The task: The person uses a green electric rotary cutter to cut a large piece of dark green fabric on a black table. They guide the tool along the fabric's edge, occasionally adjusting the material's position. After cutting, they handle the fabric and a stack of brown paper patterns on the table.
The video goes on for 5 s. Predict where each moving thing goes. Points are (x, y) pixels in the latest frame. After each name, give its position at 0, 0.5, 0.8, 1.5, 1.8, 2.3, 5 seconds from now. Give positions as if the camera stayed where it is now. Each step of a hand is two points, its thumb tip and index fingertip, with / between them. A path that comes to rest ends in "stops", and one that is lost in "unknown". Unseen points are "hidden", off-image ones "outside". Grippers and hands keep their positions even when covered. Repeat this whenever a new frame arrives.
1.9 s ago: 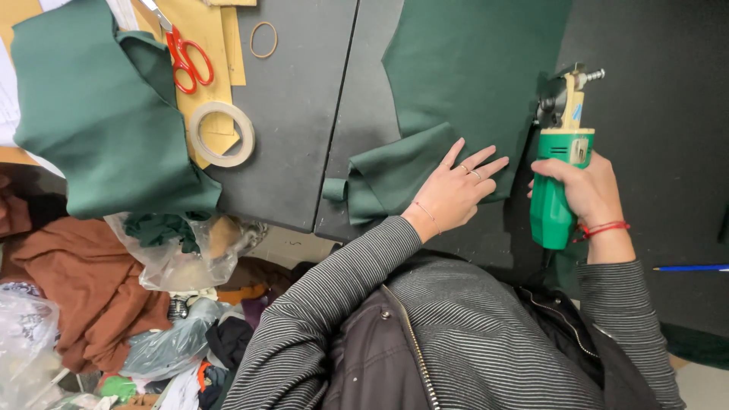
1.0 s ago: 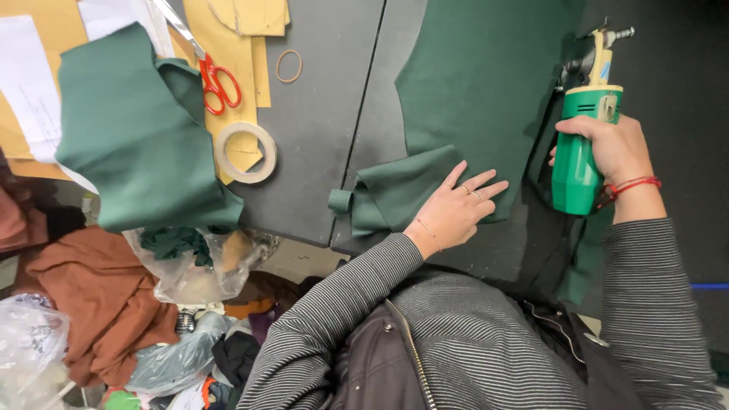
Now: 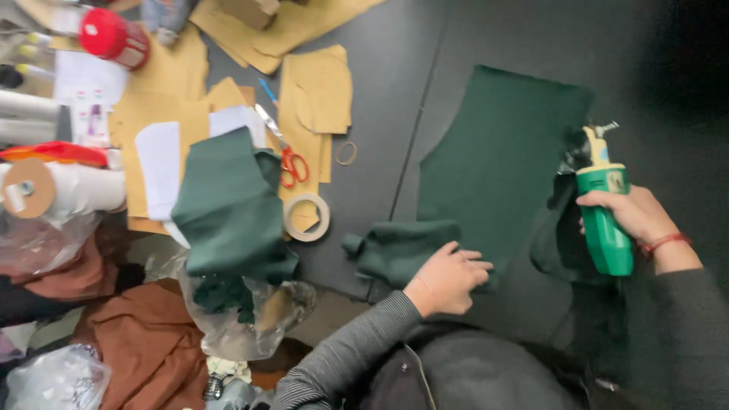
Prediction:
green electric rotary cutter: (603, 196) (615, 182) (610, 175) (583, 142) (577, 132) (572, 120) hidden
shaped dark green fabric panel: (492, 177) (484, 160) (478, 162) (477, 161) (473, 170) (468, 171) (385, 264)
left hand: (463, 295)/(477, 282) (532, 176)/(540, 159) (533, 172)/(546, 153) (535, 169)/(545, 149) (534, 174)/(544, 153) (529, 173)/(538, 152) (272, 300)/(263, 293)
right hand: (583, 199)/(587, 201) (599, 202)/(610, 193) (599, 200)/(608, 185) (561, 162)/(568, 161) (560, 144)/(563, 150) (554, 129)/(558, 135) unknown

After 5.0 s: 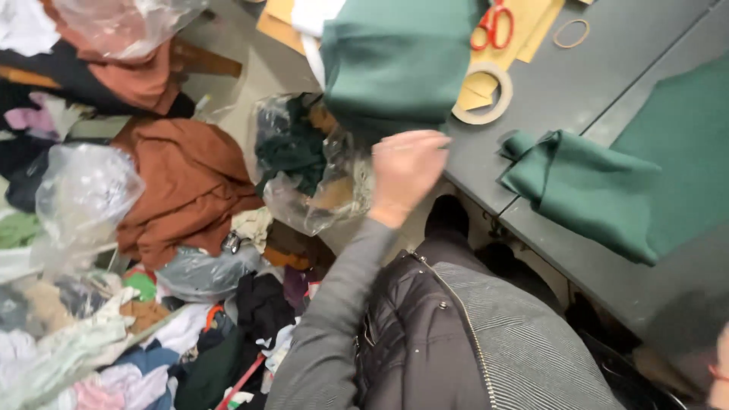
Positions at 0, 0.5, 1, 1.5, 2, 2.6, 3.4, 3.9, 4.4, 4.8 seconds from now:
green electric rotary cutter: hidden hidden outside outside outside outside outside outside outside (596, 144)
shaped dark green fabric panel: (655, 165) (655, 165) (721, 137) outside (712, 172) outside (532, 44) outside stops
left hand: (433, 152)/(436, 137) (356, 172)/(359, 161) (532, 172)/(525, 155) (596, 165)/(560, 133) (567, 251)/(586, 228) (641, 140)/(620, 112) (511, 28)/(550, 2) (329, 75)/(321, 70) (341, 36)/(324, 21) (453, 37)/(450, 26)

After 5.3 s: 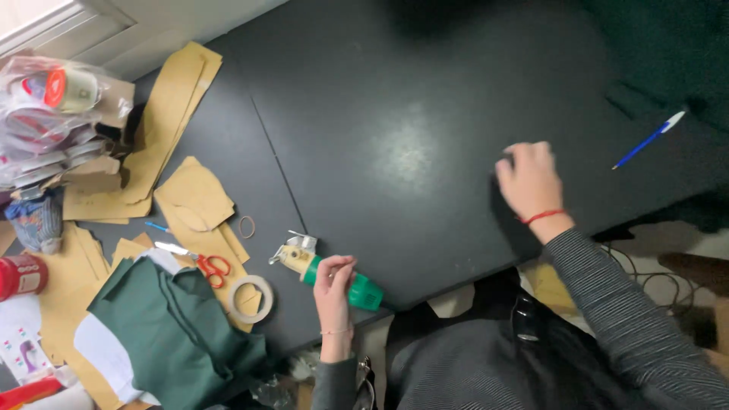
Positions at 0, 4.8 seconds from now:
large dark green fabric sheet: (672, 55) (462, 115)
blue pen with white cap: (649, 140) (572, 170)
left hand: (347, 265)/(345, 260) (316, 170)/(312, 165)
right hand: (501, 164)/(509, 152) (547, 141)/(554, 168)

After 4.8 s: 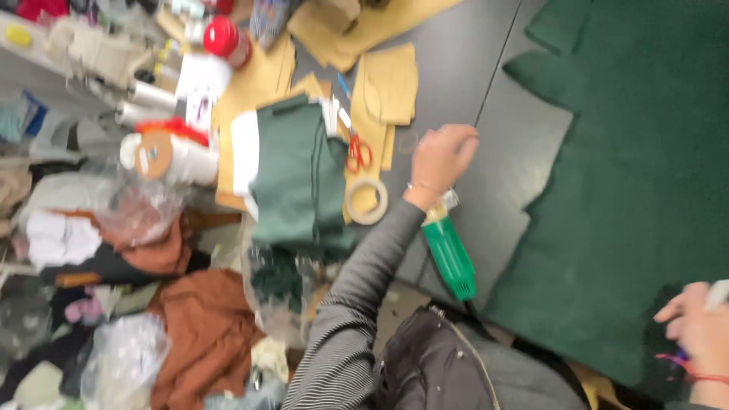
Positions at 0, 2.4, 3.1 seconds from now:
blue pen with white cap: (697, 330) (675, 367) (662, 371)
left hand: (474, 139)/(474, 132) (346, 41)/(337, 36) (385, 40)/(367, 30)
right hand: (703, 286)/(681, 314) (702, 316)/(684, 316) (700, 319)/(677, 331)

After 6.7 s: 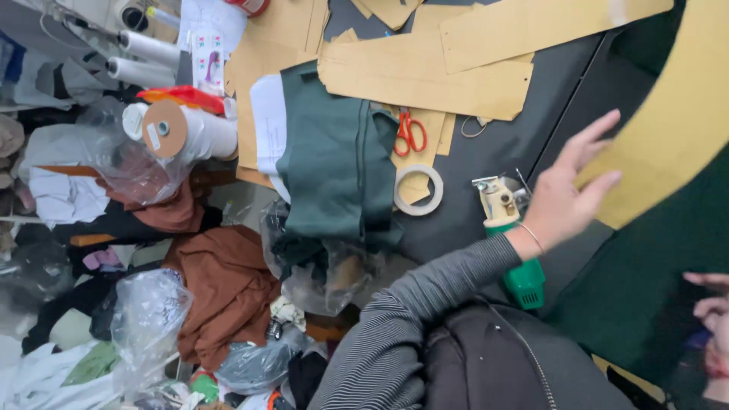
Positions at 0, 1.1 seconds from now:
long rectangular brown paper pattern: (674, 128) (651, 236)
left hand: (611, 175)/(609, 125) (435, 132)/(418, 125)

